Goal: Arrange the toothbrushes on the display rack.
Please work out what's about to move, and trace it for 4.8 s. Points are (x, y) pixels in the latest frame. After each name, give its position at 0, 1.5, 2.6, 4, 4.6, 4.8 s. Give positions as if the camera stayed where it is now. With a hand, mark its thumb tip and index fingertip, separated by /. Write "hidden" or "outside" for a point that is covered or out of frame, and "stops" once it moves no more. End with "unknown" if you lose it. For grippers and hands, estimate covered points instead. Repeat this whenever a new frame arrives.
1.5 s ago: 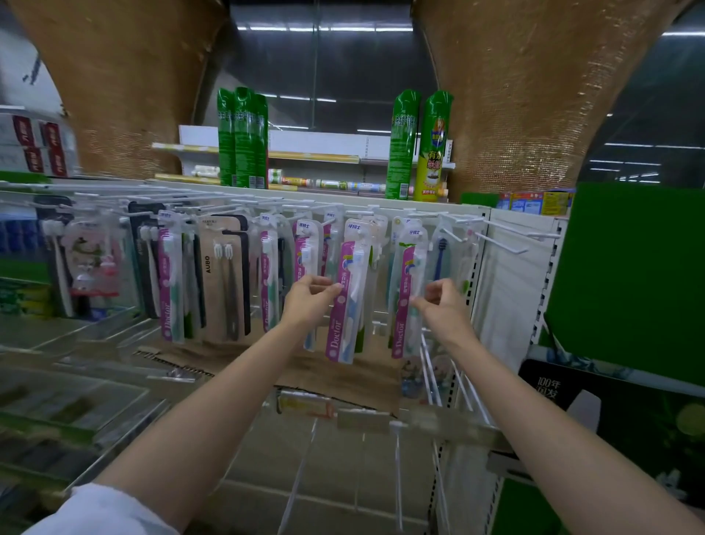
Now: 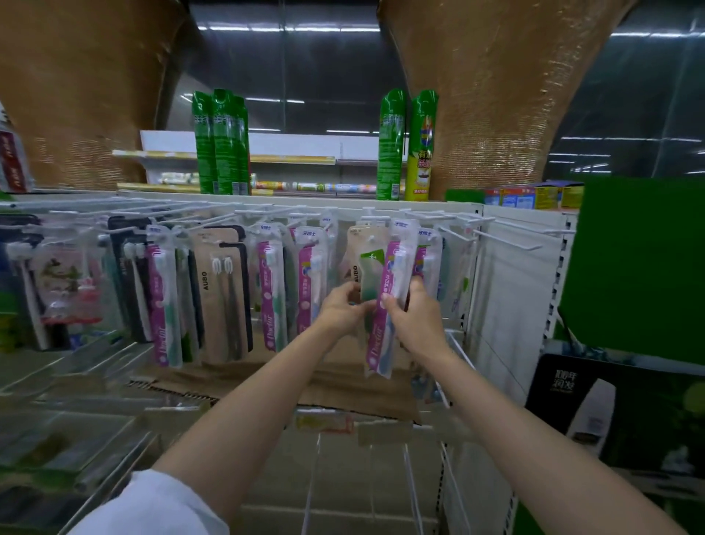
purple Doctor toothbrush pack, blue brush: (391, 298) (305, 301) (306, 293) stops
green toothbrush pack: (371, 278) (200, 321) (138, 315) (87, 312) (104, 312) (130, 307)
purple Doctor toothbrush pack: (164, 296) (164, 296) (166, 294) (73, 304) (82, 308) (88, 317)
left hand: (378, 302)/(373, 294) (230, 301)/(244, 289) (163, 300)/(154, 287) (83, 319)/(85, 312) (89, 316)/(92, 317) (98, 320)/(98, 317)
right hand: (384, 290)/(393, 288) (303, 293)/(329, 283) (172, 313)/(205, 295) (126, 308)/(146, 299) (137, 303)/(154, 303) (158, 307)/(179, 309)

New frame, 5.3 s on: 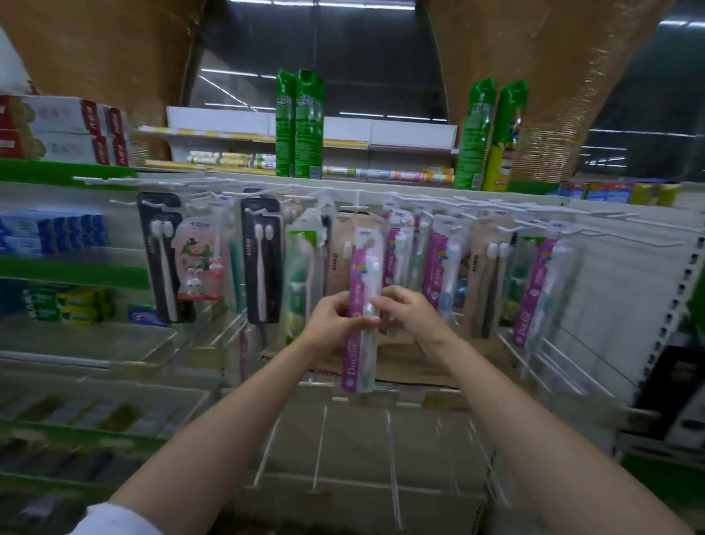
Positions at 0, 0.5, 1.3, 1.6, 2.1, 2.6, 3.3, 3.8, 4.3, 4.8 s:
purple Doctor toothbrush pack: (362, 309) (428, 296) (438, 267) stops
purple Doctor toothbrush packs, green brushes: (397, 256) (397, 256) (374, 277) (378, 277) (356, 244) (358, 244) (377, 280) (411, 295) (395, 289) (386, 277)
oval clear twin toothbrush pack: hidden hidden hidden hidden (394, 262) (384, 281) (386, 322) (421, 325) (446, 340) (460, 344)
left hand: (375, 323)/(373, 303) (405, 314)/(412, 305) (375, 293)/(364, 292) (377, 297)/(352, 296) (331, 252)/(322, 257) (330, 247)/(318, 253) (360, 293)/(358, 306) (390, 310)/(387, 321) (387, 297)/(389, 309) (378, 290)/(377, 300)
right hand: (368, 298)/(365, 302) (424, 280)/(422, 280) (394, 297)/(401, 272) (392, 278)/(387, 278) (381, 309)/(378, 293) (373, 263)/(406, 256) (392, 285)/(396, 262) (421, 307)/(418, 288) (441, 325)/(439, 311) (453, 329)/(454, 318)

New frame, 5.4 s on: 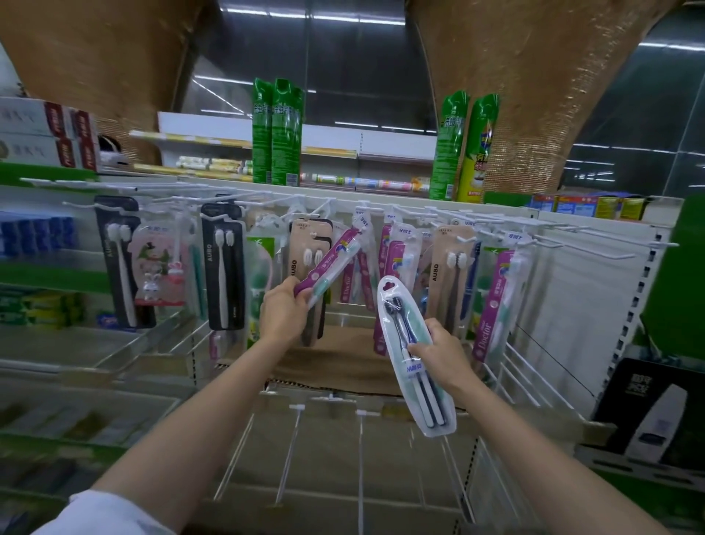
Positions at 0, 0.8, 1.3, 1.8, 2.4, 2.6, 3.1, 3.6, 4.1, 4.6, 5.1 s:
green toothbrush pack: (259, 278) (259, 278) (259, 278) (259, 278) (259, 278) (259, 278) (180, 287) (206, 291) (263, 316) (291, 325) (303, 324)
purple Doctor toothbrush packs, green brushes: (333, 265) (345, 289) (318, 261) stops
oval clear twin toothbrush pack: (415, 356) (389, 339) (294, 315) (195, 311) (227, 299) (220, 289) (193, 300) (217, 289) (237, 296) (258, 286) (265, 276)
green toothbrush pack: hidden hidden hidden hidden hidden hidden (233, 314) (259, 321) (300, 323) (309, 328) (308, 303)
left hand: (309, 285)/(306, 293) (328, 313)/(324, 308) (286, 305)/(293, 302) (187, 289)/(195, 300) (219, 280)/(227, 286) (212, 273)/(220, 277) (185, 282)/(193, 286) (209, 277)/(216, 278) (230, 277)/(239, 280) (254, 265)/(240, 269) (320, 313)/(330, 317)
right hand: (410, 341)/(411, 327) (388, 332)/(390, 319) (294, 315)/(297, 302) (254, 310)/(254, 306) (280, 281)/(287, 275) (262, 282)/(285, 274) (229, 289)/(264, 282) (244, 298)/(268, 266) (288, 313)/(303, 290) (293, 320)/(323, 307) (312, 311)/(313, 307)

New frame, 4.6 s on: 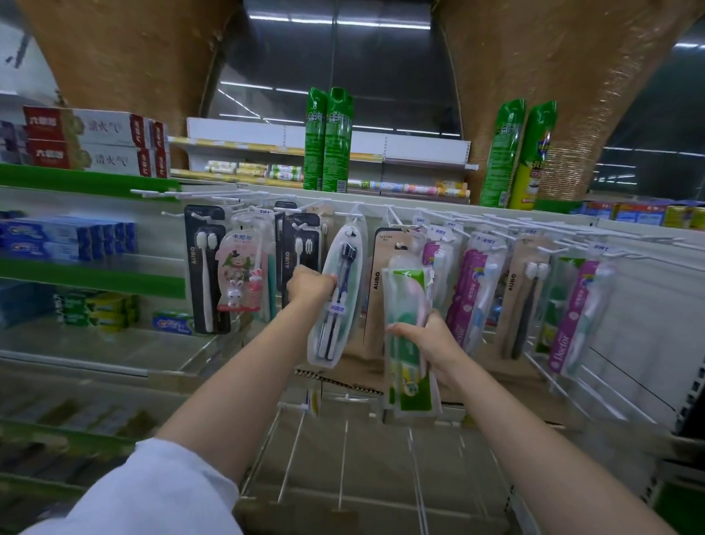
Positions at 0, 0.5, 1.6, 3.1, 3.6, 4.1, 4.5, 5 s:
purple Doctor toothbrush pack, blue brush: hidden hidden hidden hidden (461, 297) (477, 304) (469, 292) (476, 297)
green toothbrush pack: (410, 336) (423, 336) (438, 323) (427, 287) stops
purple Doctor toothbrush pack: (476, 291) (476, 291) (476, 291) (476, 291) (481, 301) (503, 302) (496, 293) (526, 309)
purple Doctor toothbrush packs, green brushes: (437, 265) (437, 265) (437, 265) (446, 284) (453, 296) (451, 294) (480, 294) (475, 302)
oval clear twin toothbrush pack: (337, 295) (350, 284) stops
green toothbrush pack: (393, 336) (395, 313) (382, 316) hidden hidden hidden hidden hidden
left hand: (336, 274)/(318, 277) (414, 323)/(413, 326) (391, 308)/(393, 300) (441, 301)/(423, 296) (448, 314)/(429, 307) (441, 311)/(422, 307) (472, 312)/(464, 309) (443, 318)/(428, 293)
right hand: (382, 329)/(402, 315) (402, 320)/(400, 316) (414, 306)/(415, 298) (490, 317)/(499, 314) (472, 317)/(482, 315) (486, 315)/(490, 309) (464, 312)/(465, 303) (484, 315)/(486, 297)

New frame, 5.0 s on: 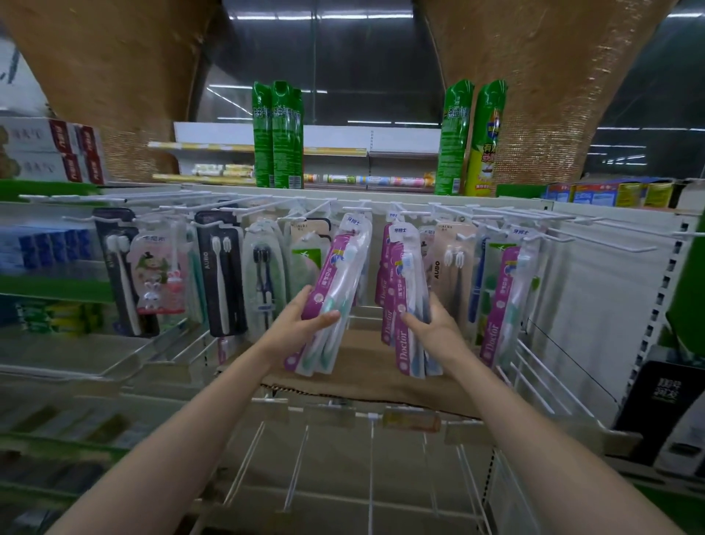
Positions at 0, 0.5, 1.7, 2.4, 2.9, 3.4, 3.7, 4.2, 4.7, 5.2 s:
purple Doctor toothbrush pack, blue brush: (395, 289) (391, 304) (392, 282) (402, 290) (362, 301) (356, 291) (353, 286) stops
purple Doctor toothbrush pack: (410, 300) (394, 311) (331, 276) (331, 276) (331, 276) hidden hidden hidden hidden hidden
purple Doctor toothbrush packs, green brushes: (331, 296) (299, 299) (297, 297) (289, 303) (283, 309) (306, 310) (373, 325) (390, 295) (399, 275) (457, 271)
left hand: (343, 313)/(336, 287) (314, 313)/(311, 288) (316, 312)/(318, 293) (313, 318)/(310, 295) (316, 321)/(315, 300) (333, 338)/(326, 307) (393, 341)/(384, 323) (398, 323)/(383, 311) (389, 325)/(359, 316) (445, 306)/(425, 302)
right hand: (400, 308)/(408, 288) (385, 316)/(397, 297) (383, 278)/(407, 265) (406, 285)/(406, 285) (364, 284)/(362, 287) (358, 274)/(345, 287) (376, 309)/(384, 300) (394, 297)/(393, 282) (414, 303)/(425, 293) (461, 300)/(460, 300)

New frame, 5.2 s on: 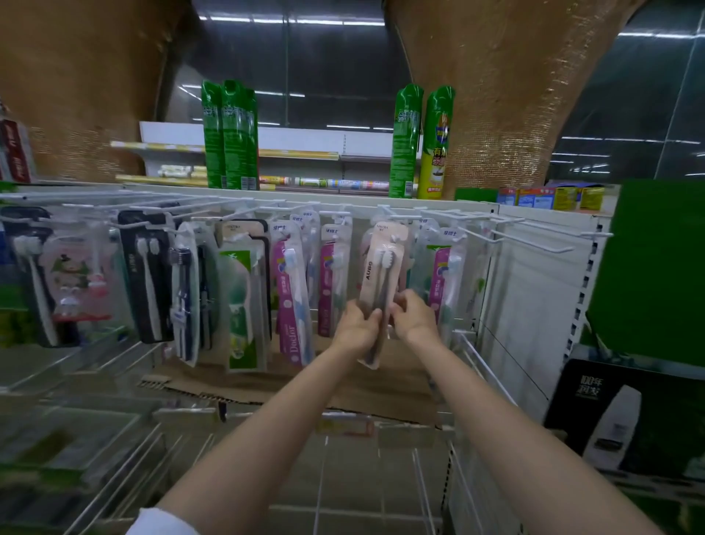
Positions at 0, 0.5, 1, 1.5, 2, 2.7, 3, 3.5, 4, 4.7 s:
beige AURO twin toothbrush pack: (380, 289) (395, 302) (361, 310) (377, 323) (440, 353) (427, 338) (423, 342) (381, 350) (242, 329) (351, 340)
purple Doctor toothbrush pack, green brush: (444, 281) (444, 281) (444, 281) (444, 281) (444, 281) (467, 305) (450, 304) (430, 331) (348, 306) (332, 271)
pink children's toothbrush pack: (375, 272) (375, 272) (380, 274) (387, 269) (387, 260) stops
left hand: (377, 307)/(361, 303) (363, 309)/(350, 311) (334, 314)/(325, 316) (347, 323)/(338, 322) (401, 350)/(393, 346) (389, 335)/(383, 330) (389, 337)/(381, 333) (364, 343)/(355, 324) (270, 331)/(263, 315) (343, 347)/(337, 340)
right hand: (394, 301)/(396, 301) (398, 324)/(389, 316) (370, 284)/(415, 279) (381, 289)/(387, 296) (410, 337)/(409, 330) (461, 293)/(472, 301) (443, 298)/(442, 303) (428, 322)/(417, 327) (347, 286)/(341, 297) (421, 302)/(427, 307)

